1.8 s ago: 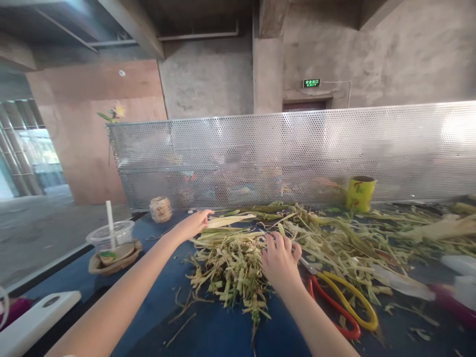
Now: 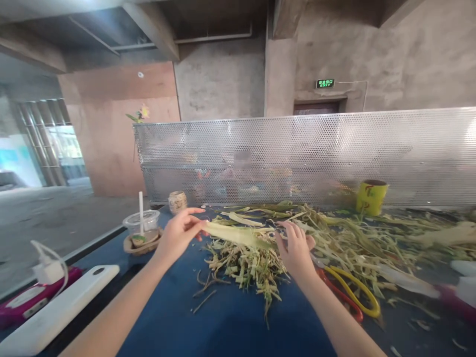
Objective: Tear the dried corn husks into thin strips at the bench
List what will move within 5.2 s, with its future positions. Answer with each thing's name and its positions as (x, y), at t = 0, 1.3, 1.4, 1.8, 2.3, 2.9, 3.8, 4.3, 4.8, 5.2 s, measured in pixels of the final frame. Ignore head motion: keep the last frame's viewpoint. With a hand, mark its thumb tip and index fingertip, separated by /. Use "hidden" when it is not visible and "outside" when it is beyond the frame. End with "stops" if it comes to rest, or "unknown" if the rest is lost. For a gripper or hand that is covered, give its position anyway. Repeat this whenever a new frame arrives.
long pale green corn husk: (235, 235) (229, 313) (229, 313) (232, 320) (237, 323) (237, 326) (238, 326) (239, 329) (235, 326) (235, 324)
left hand: (207, 221)/(204, 213) (225, 258)/(221, 235) (225, 257)/(220, 234) (227, 261)/(227, 243) (229, 264)/(227, 242) (229, 267)/(227, 242) (225, 268)/(226, 236) (232, 269)/(222, 237) (229, 266)/(225, 241) (229, 265)/(224, 241)
right hand: (279, 232)/(279, 224) (228, 271)/(233, 274) (229, 271)/(234, 275) (231, 263)/(230, 267) (235, 270)/(238, 275) (235, 272)/(238, 277) (237, 272)/(238, 280) (236, 270)/(237, 277) (232, 271)/(234, 264) (235, 269)/(241, 275)

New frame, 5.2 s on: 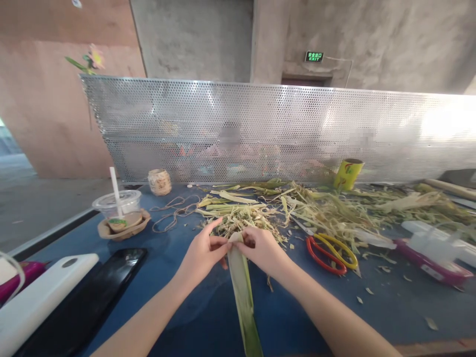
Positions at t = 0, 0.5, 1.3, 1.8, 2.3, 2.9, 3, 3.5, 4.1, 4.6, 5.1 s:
long pale green corn husk: (242, 293) (248, 294) (247, 293) (242, 294) (241, 293) (237, 285) (242, 286) (232, 277) (239, 275) (240, 276) (281, 206)
left hand: (233, 241)/(223, 218) (237, 243)/(223, 220) (237, 239)/(220, 219) (233, 245)/(209, 214) (238, 240)/(219, 223) (235, 234)/(220, 218) (240, 241)/(225, 221) (235, 240)/(220, 217) (238, 242)/(218, 208) (233, 239)/(212, 202) (199, 345)/(209, 274)
right hand: (238, 244)/(244, 249) (241, 247)/(250, 249) (240, 245)/(243, 248) (239, 247)/(250, 249) (240, 249)/(246, 251) (244, 233)/(252, 238) (243, 233)/(250, 238) (240, 248)/(241, 242) (242, 237)/(246, 237) (242, 238)/(245, 238) (292, 196)/(292, 198)

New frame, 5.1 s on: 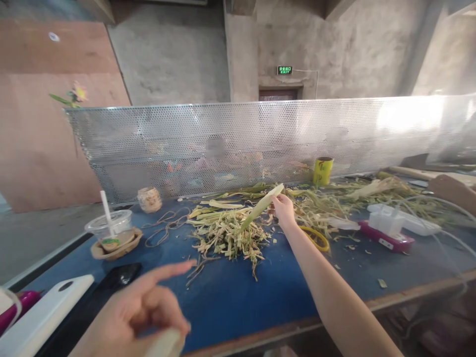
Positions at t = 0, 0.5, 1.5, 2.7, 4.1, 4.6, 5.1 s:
long pale green corn husk: (261, 206) (241, 249) (236, 279) (249, 209) (226, 280) (219, 278) (227, 276)
thin curved corn husk strip: (165, 345) (202, 291) (201, 296) stops
left hand: (187, 317)/(193, 266) (206, 266)/(200, 243) (224, 241)/(214, 220) (201, 229)/(196, 214) (223, 238)/(216, 214) (218, 238)/(206, 211) (218, 239)/(210, 214)
right hand: (269, 197)/(269, 198) (239, 223)/(241, 226) (226, 241)/(231, 249) (296, 194)/(291, 205) (230, 240)/(231, 248) (226, 240)/(227, 248) (226, 235)/(228, 245)

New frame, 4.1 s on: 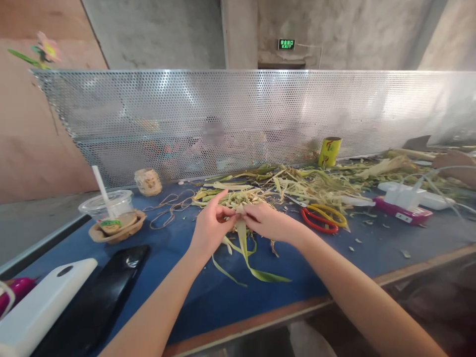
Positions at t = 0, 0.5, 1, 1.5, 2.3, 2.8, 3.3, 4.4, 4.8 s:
long pale green corn husk: (246, 256) (237, 255) (247, 252) (251, 263) (259, 256) (271, 257) (285, 195) (250, 260) (254, 263)
left hand: (240, 214)/(228, 189) (234, 214)/(218, 186) (234, 214)/(222, 190) (235, 216)/(227, 184) (240, 214)/(213, 182) (251, 229)/(240, 188) (223, 279)/(220, 224) (226, 215)/(223, 205) (223, 216)/(212, 197)
right hand: (246, 216)/(248, 224) (240, 217)/(242, 226) (241, 211)/(244, 221) (243, 215)/(245, 224) (241, 208)/(249, 220) (254, 191)/(260, 205) (288, 173)/(287, 173) (227, 224)/(236, 228) (232, 221)/(237, 223)

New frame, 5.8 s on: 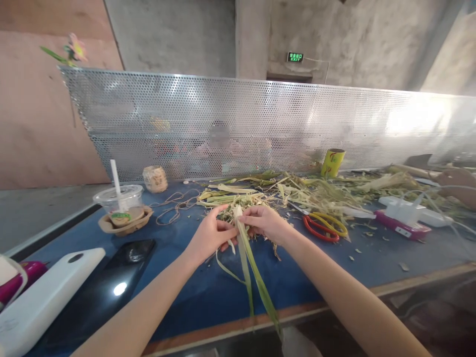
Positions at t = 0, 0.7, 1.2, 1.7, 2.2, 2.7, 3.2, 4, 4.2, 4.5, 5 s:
long pale green corn husk: (256, 270) (264, 265) (247, 269) (248, 265) (257, 260) (255, 250) (250, 234) (238, 209) (232, 210) (234, 205) (215, 230)
thin curved corn husk strip: (226, 270) (231, 261) (253, 266) hidden hidden hidden hidden hidden hidden hidden hidden
left hand: (243, 228)/(229, 205) (232, 221)/(225, 198) (237, 218)/(227, 202) (242, 223)/(225, 199) (246, 228)/(221, 197) (252, 261)/(256, 223) (257, 235)/(263, 234) (208, 200)/(210, 197) (198, 194)/(201, 193) (217, 206)/(221, 211) (206, 198)/(214, 198)
right hand: (238, 218)/(242, 221) (245, 218)/(248, 213) (241, 218)/(247, 218) (242, 214)/(250, 214) (243, 213)/(251, 205) (254, 200)/(264, 194) (263, 194)/(271, 191) (278, 219)/(281, 210) (266, 220)/(270, 215) (263, 204)/(262, 203) (238, 250)/(219, 267)

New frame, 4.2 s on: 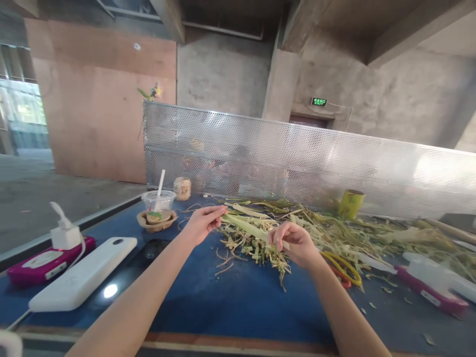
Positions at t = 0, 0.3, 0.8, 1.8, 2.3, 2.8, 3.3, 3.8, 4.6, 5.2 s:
long pale green corn husk: (249, 228) (250, 224) (232, 242) (233, 243) (236, 254) (236, 250) (234, 248) (252, 246) (252, 250) (249, 255)
left hand: (222, 209)/(224, 208) (235, 222)/(237, 227) (228, 213)/(234, 215) (218, 203)/(225, 199) (223, 210)/(235, 205) (223, 209)/(234, 204) (229, 212)/(238, 203) (252, 219)/(242, 195) (252, 218)/(240, 199) (263, 228)/(253, 206)
right hand: (278, 242)/(282, 239) (276, 228)/(276, 227) (250, 264)/(233, 274) (264, 263)/(258, 261) unknown

